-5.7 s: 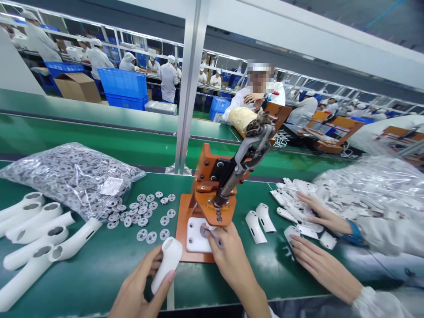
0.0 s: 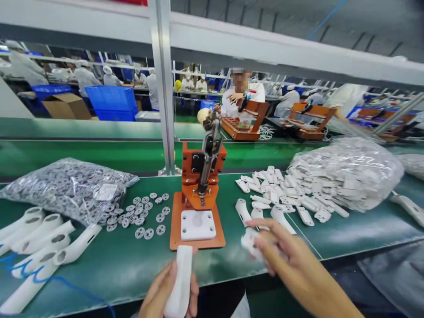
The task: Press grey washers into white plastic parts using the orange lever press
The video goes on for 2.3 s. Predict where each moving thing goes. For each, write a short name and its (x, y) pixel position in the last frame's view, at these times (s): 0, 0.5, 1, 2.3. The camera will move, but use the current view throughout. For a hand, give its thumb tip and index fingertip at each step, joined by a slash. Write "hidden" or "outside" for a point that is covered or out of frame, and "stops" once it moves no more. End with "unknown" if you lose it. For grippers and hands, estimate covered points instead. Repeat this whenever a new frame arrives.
white curved plastic shell: (181, 281) outside outside outside
small white plastic end piece: (252, 243) (236, 284) (231, 298) (230, 310)
left hand: (179, 261)/(195, 253) (199, 301)/(209, 291) (210, 304)/outside (213, 298)/outside
right hand: (257, 232)/(247, 224) (218, 289)/(220, 288) (216, 301)/(219, 301) (220, 310)/(214, 310)

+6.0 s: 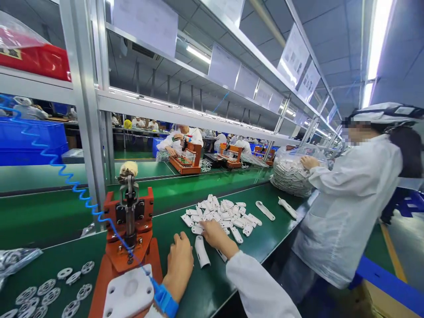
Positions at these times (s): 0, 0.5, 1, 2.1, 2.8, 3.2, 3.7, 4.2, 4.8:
small white plastic end piece: hidden hidden (181, 287) outside outside outside outside outside outside
right hand: (201, 232)/(199, 225) (194, 231)/(196, 222) (171, 277)/(176, 261) outside outside outside outside outside outside

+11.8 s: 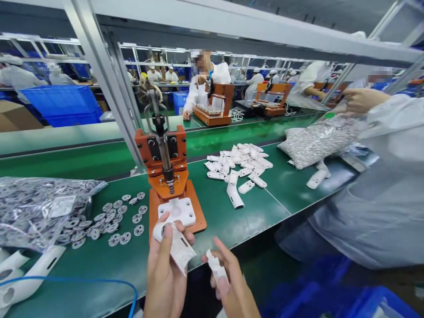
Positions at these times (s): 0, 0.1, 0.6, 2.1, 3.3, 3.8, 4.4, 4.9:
white curved plastic shell: (176, 245) (176, 246) (176, 250) (185, 254) (269, 215) (293, 171) (296, 182) (296, 182)
small white plastic end piece: (217, 268) (212, 264) (211, 280) (204, 284) (286, 244) (296, 218) (305, 196) (305, 196)
white curved plastic shell: (235, 196) (235, 196) (235, 196) (235, 196) (235, 196) (235, 196) (234, 193) (232, 208)
small white plastic end piece: (258, 181) (258, 181) (258, 181) (258, 181) (258, 181) (258, 181) (262, 177) (282, 241)
left hand: (171, 223)/(169, 214) (172, 226)/(170, 216) (165, 229)/(171, 227) (179, 226)/(183, 227) unknown
right hand: (217, 267)/(211, 242) (212, 267)/(207, 243) (202, 276)/(202, 267) (197, 272)/(197, 275) (267, 238)/(256, 228) (282, 178)/(292, 172) (261, 178)/(262, 180) (286, 229)/(272, 234)

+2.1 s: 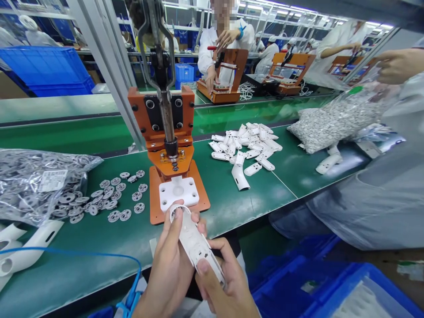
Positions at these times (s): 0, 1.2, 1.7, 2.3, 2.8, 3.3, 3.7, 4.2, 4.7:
white curved plastic shell: (189, 235) (279, 197) (308, 152) (309, 164) stops
small white plastic end piece: (212, 268) (297, 226) (309, 200) (318, 178) stops
white curved plastic shell: (240, 178) (240, 178) (240, 178) (239, 174) (237, 188) (202, 222) (204, 228) (202, 230) (208, 232)
small white plastic end piece: (266, 163) (266, 163) (266, 163) (271, 158) (293, 223) (263, 246) (232, 269) (230, 272) (233, 279)
right hand: (202, 253)/(199, 253) (274, 219)/(260, 209) (291, 160)/(304, 154) (269, 159)/(270, 162) (302, 212)/(281, 216) unknown

